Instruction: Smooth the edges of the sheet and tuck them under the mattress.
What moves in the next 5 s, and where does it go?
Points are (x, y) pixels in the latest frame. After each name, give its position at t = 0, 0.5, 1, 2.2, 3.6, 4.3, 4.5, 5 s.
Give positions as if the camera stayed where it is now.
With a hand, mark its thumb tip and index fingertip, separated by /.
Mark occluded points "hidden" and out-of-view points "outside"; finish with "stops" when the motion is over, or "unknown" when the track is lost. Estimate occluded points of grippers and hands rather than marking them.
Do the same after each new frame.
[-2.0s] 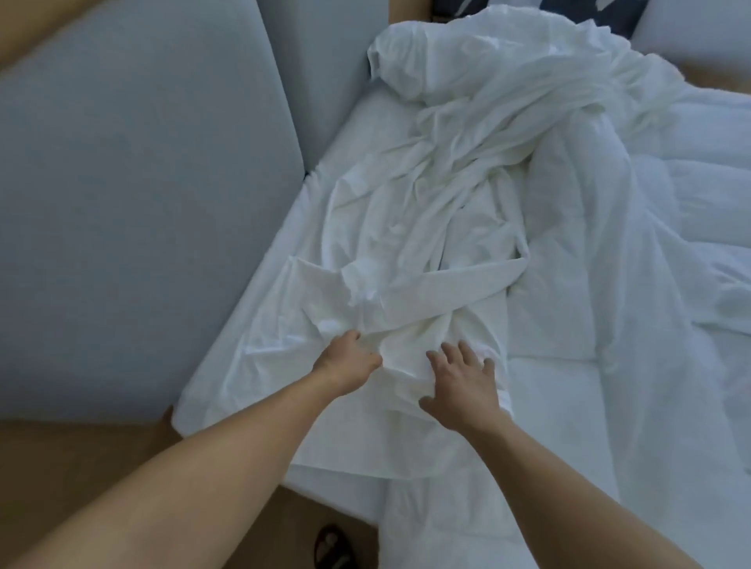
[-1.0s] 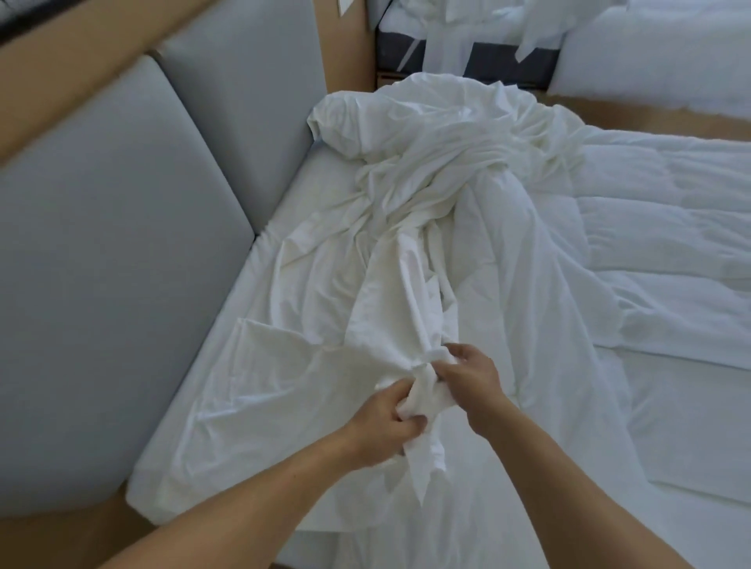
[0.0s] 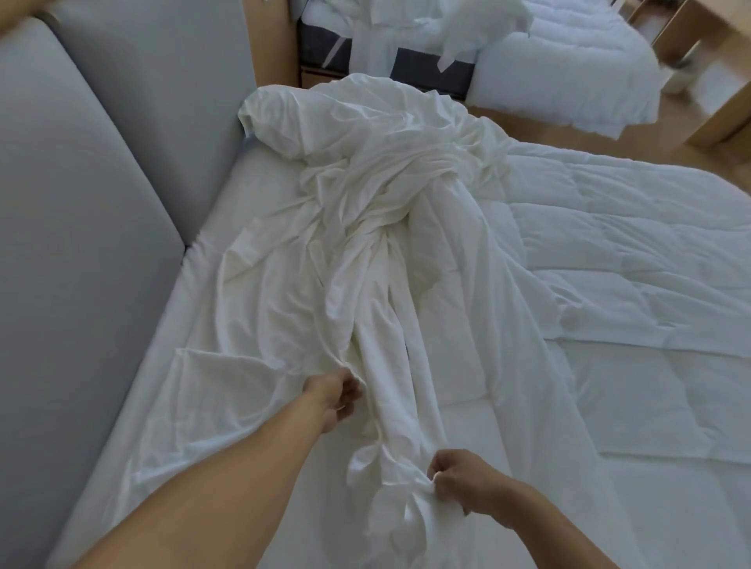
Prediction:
crumpled white sheet: (352, 264) (358, 275) (419, 246) (434, 235) (439, 243) (460, 240) (476, 250) (463, 295)
left hand: (357, 384)/(359, 383) (344, 382)/(344, 386) (476, 401)/(507, 379) (473, 374)/(476, 380) (432, 307)/(439, 317) (469, 303)/(458, 305) (485, 318)/(476, 315) (462, 375)/(469, 376)
right hand: (447, 491)/(434, 489) (447, 443)/(438, 439) (465, 312)/(461, 311) (474, 303)/(488, 323) (471, 295)/(460, 304) (498, 314)/(496, 298) (458, 417)/(445, 378) (484, 469)/(470, 484)

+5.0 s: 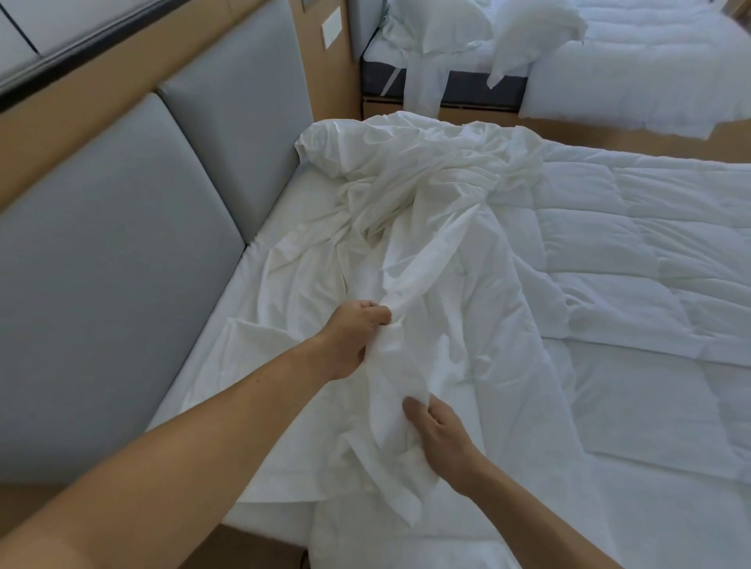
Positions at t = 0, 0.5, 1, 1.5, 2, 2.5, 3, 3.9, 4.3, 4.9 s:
crumpled white sheet: (393, 264) (361, 299) (383, 316) (396, 307) (408, 305) (412, 313) (404, 305) (426, 322) (417, 317) (402, 318)
left hand: (389, 325)/(391, 324) (378, 412)/(389, 442) (426, 474)/(416, 497) (407, 432)/(420, 462) (407, 401)/(405, 410) (467, 477)/(460, 514) (409, 506)/(419, 496) (512, 421)/(481, 456) (443, 444)/(457, 432) (434, 498)/(442, 490)
right hand: (402, 399)/(390, 409) (354, 463)/(347, 447) (409, 445)/(400, 465) (429, 429)/(416, 435) (454, 452)/(450, 433) (450, 442)/(456, 441) (464, 426)/(473, 415) (512, 446)/(474, 434) (475, 438)/(472, 418) (471, 465)/(463, 449)

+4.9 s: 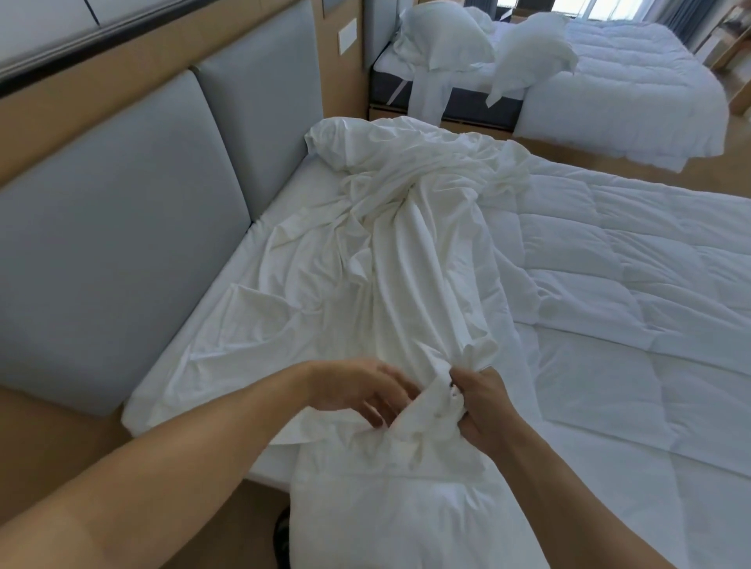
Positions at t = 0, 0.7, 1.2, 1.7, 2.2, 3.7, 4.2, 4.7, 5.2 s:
crumpled white sheet: (393, 260) (399, 257) (407, 257) (405, 259) (398, 278) (501, 279) (489, 278) stops
left hand: (407, 398)/(414, 401) (423, 364)/(427, 380) (496, 328)/(464, 348) (412, 431)/(413, 418) (430, 408)/(435, 403) (544, 392)/(548, 418) (532, 376)/(520, 403) (533, 384)/(524, 414) (533, 382)/(535, 391)
right hand: (439, 380)/(434, 369) (414, 406)/(407, 383) (430, 371)/(421, 352) (462, 390)/(455, 373) (474, 412)/(458, 385) (572, 417)/(544, 392) (544, 406)/(543, 392) (559, 435)/(536, 407) (534, 403)/(529, 381)

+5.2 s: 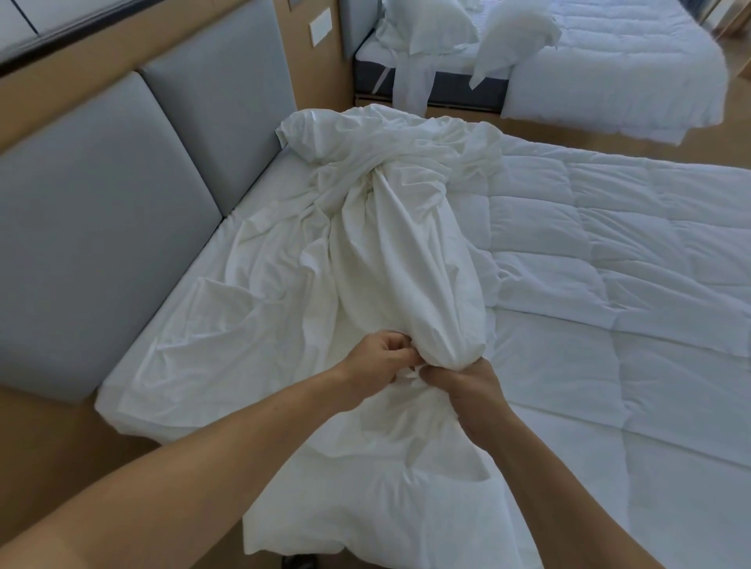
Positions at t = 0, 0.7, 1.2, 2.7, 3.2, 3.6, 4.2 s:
crumpled white sheet: (375, 252) (375, 248) (369, 246) (361, 249) (343, 255) (335, 253) (323, 253)
left hand: (424, 356)/(421, 365) (411, 328)/(408, 344) (416, 341)/(422, 354) (341, 323)/(337, 340) (350, 343)/(347, 363) (356, 357)/(350, 372) (366, 347)/(365, 358)
right hand: (420, 376)/(417, 355) (416, 401)/(423, 373) (414, 369)/(404, 349) (428, 375)/(423, 361) (430, 313)/(403, 331) (384, 374)/(387, 361) (347, 363)/(367, 338)

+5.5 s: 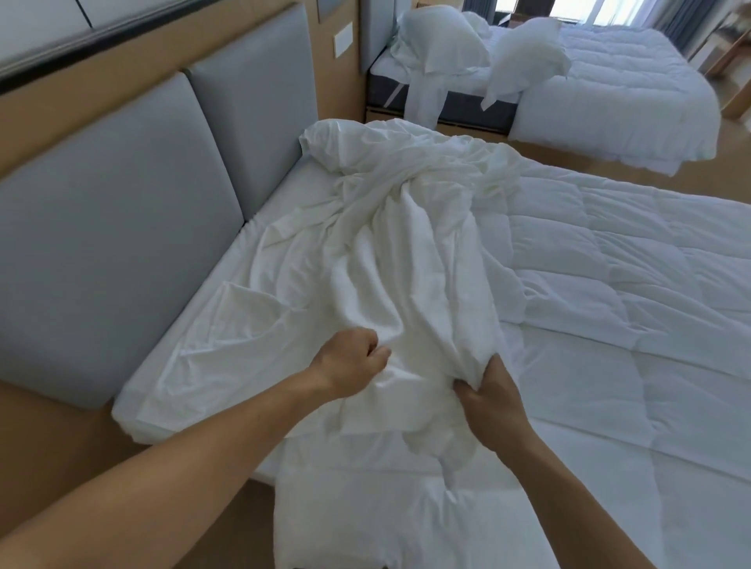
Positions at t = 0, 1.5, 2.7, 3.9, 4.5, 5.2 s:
crumpled white sheet: (393, 264) (395, 270) (387, 260) (387, 270) (378, 269) (358, 273)
left hand: (387, 342)/(365, 356) (399, 345)/(393, 358) (415, 379)/(415, 401) (402, 363)/(391, 382) (361, 364)/(357, 384) (386, 353)/(380, 375)
right hand: (457, 381)/(467, 353) (440, 380)/(444, 355) (417, 400)/(409, 380) (405, 362)/(389, 369) (435, 349)/(456, 325) (397, 391)/(392, 366)

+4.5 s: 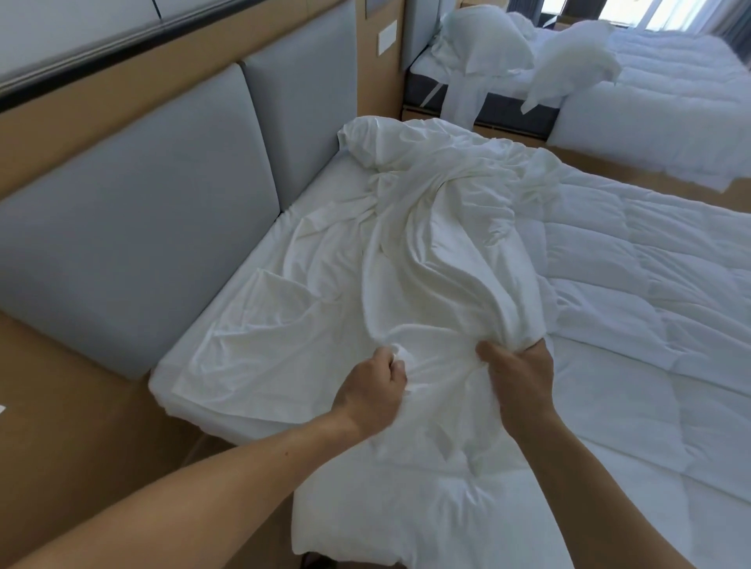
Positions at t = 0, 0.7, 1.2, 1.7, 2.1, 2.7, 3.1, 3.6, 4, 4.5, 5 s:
crumpled white sheet: (422, 264) (401, 267) (425, 262) (425, 267) (413, 265) (413, 261) (415, 258) (417, 257) (413, 253) (416, 257) (419, 256)
left hand: (399, 356)/(393, 375) (424, 347)/(415, 369) (455, 360)/(447, 377) (430, 353)/(411, 367) (406, 347)/(403, 358) (426, 370)/(417, 381) (444, 415)/(452, 420) (420, 376)/(425, 392) (420, 363)/(416, 373) (389, 352)/(394, 360) (410, 366)/(392, 386)
right hand: (475, 347)/(496, 326) (434, 385)/(428, 361) (448, 378)/(449, 353) (454, 359)/(458, 336) (435, 360)/(419, 335) (437, 377)/(417, 365) (428, 382)/(422, 391) (440, 405)/(421, 388) (418, 356)/(400, 367) (426, 390)/(413, 380) (428, 395)/(413, 381)

